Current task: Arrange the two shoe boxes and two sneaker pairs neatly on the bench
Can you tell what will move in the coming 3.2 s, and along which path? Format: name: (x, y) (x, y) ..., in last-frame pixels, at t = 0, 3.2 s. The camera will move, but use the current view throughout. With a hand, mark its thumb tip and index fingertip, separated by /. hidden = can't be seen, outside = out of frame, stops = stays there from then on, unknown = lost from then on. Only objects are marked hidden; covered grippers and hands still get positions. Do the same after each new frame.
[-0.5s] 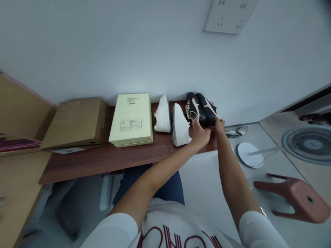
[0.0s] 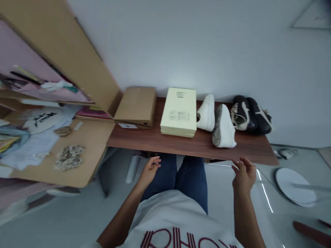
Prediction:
left hand: (160, 162)/(160, 159) (111, 108)/(116, 110)
right hand: (238, 162)/(242, 161) (142, 111)/(151, 108)

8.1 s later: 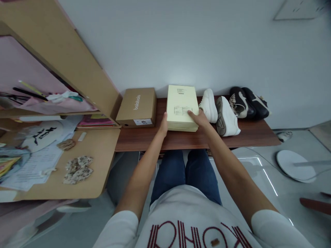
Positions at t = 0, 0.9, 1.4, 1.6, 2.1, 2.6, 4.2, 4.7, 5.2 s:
pale yellow shoe box: (182, 107) (171, 102) (176, 102) (179, 102) (184, 101) (178, 101) (175, 107) stops
right hand: (188, 112)/(192, 110) (183, 104)/(175, 104) (184, 107)/(183, 101) (188, 107)/(190, 99) (197, 107)/(195, 102) (194, 109)/(195, 107) (187, 116)/(190, 111) (221, 107)/(218, 102) (233, 120)/(234, 117)

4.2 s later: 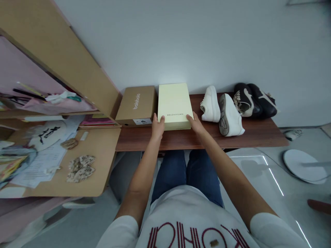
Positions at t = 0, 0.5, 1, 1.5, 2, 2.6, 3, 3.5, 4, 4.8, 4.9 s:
white sneaker: (210, 105) (210, 105) (211, 104) (212, 103) (204, 102) (201, 103) stops
white sneaker: (230, 116) (230, 116) (230, 116) (232, 113) (223, 104) (217, 103) stops
black sneaker with cream laces: (263, 101) (263, 101) (263, 101) (263, 101) (263, 101) (263, 101) (263, 101) (263, 101) (260, 99) (262, 96) (257, 97)
left hand: (163, 115)/(155, 111) (199, 115)/(187, 103) (212, 120)/(200, 110) (214, 119)/(210, 114) (211, 120)/(212, 115) (207, 119)/(209, 115) (207, 119)/(207, 115) (230, 111)/(229, 105) (250, 117)/(245, 111) (250, 114)/(249, 111) (249, 114)/(249, 112)
right hand: (187, 115)/(191, 110) (223, 106)/(221, 100) (237, 119)/(238, 116) (230, 129)/(230, 122) (224, 122)/(224, 114) (217, 118)/(216, 112) (216, 118)/(216, 112) (239, 107)/(239, 104) (263, 117)/(270, 110) (256, 117)/(259, 109) (255, 117)/(258, 109)

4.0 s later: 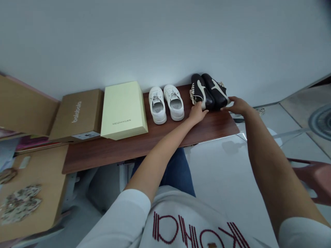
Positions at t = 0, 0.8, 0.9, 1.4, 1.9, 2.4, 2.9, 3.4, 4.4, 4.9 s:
pale yellow shoe box: (124, 110) (124, 110) (124, 110) (124, 110) (124, 110) (124, 110) (124, 110) (126, 112) (136, 120) (133, 119)
black sneaker with cream laces: (200, 92) (195, 93) (195, 94) (196, 93) (195, 92) (197, 97) stops
black sneaker with cream laces: (216, 90) (214, 88) (211, 89) (211, 91) (210, 91) (210, 95) stops
left hand: (207, 111)/(203, 104) (205, 108)/(205, 105) (204, 108)/(205, 106) (203, 108)/(205, 105) (205, 105)/(206, 99) (190, 114)/(191, 107) (141, 156)/(145, 158) (120, 136)/(114, 131) (73, 143)/(61, 145) (65, 132)/(66, 133)
right hand: (219, 109)/(226, 100) (213, 109)/(216, 100) (213, 109)/(214, 101) (212, 111)/(212, 102) (214, 106)/(213, 97) (200, 107)/(198, 100) (159, 137)/(158, 131) (139, 120)/(144, 114) (154, 128)/(157, 128) (150, 129)/(155, 128)

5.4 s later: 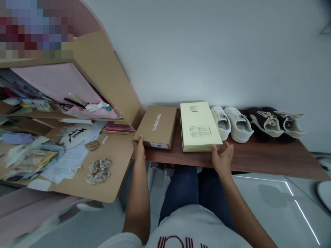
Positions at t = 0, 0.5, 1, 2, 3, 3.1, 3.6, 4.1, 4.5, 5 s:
brown shoe box: (156, 126) (157, 126) (153, 125) (163, 116) stops
white sneaker: (221, 122) (221, 122) (221, 122) (221, 122) (223, 119) (227, 118) (225, 120) stops
white sneaker: (238, 124) (238, 124) (238, 124) (238, 124) (245, 124) (246, 124) stops
black sneaker with cream laces: (265, 124) (265, 124) (265, 124) (265, 124) (265, 124) (265, 124) (267, 118) (280, 125) (275, 127) (275, 127)
black sneaker with cream laces: (288, 125) (288, 125) (288, 125) (288, 125) (288, 125) (288, 125) (303, 121) (297, 126) stops
right hand: (211, 145)/(218, 141) (192, 140)/(199, 128) (166, 139)/(167, 136) (239, 138)/(242, 132) (254, 135)/(253, 138) (261, 137)/(262, 137) (306, 130)/(308, 133) (303, 139)/(310, 139) (282, 153)/(288, 147) (189, 142)/(194, 129)

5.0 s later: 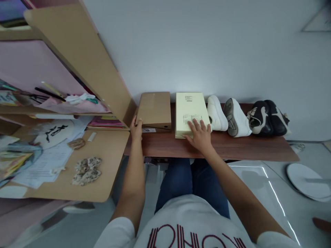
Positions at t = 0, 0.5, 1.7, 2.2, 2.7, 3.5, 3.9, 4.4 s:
brown shoe box: (154, 111) (156, 111) (156, 112) (157, 112) (153, 111) (150, 108) (154, 108) (155, 104)
left hand: (141, 118)/(137, 115) (141, 117)/(138, 114) (138, 115)/(141, 115) (138, 117)/(142, 116) (127, 112)/(136, 113) (140, 112)/(139, 107) (139, 117)/(149, 119) (138, 120)/(138, 117)
right hand: (183, 136)/(188, 123) (186, 134)/(192, 121) (164, 116)/(174, 112) (164, 117)/(170, 114) (159, 116)/(167, 113) (150, 111)/(159, 104) (157, 111)/(165, 105) (167, 111)/(167, 107)

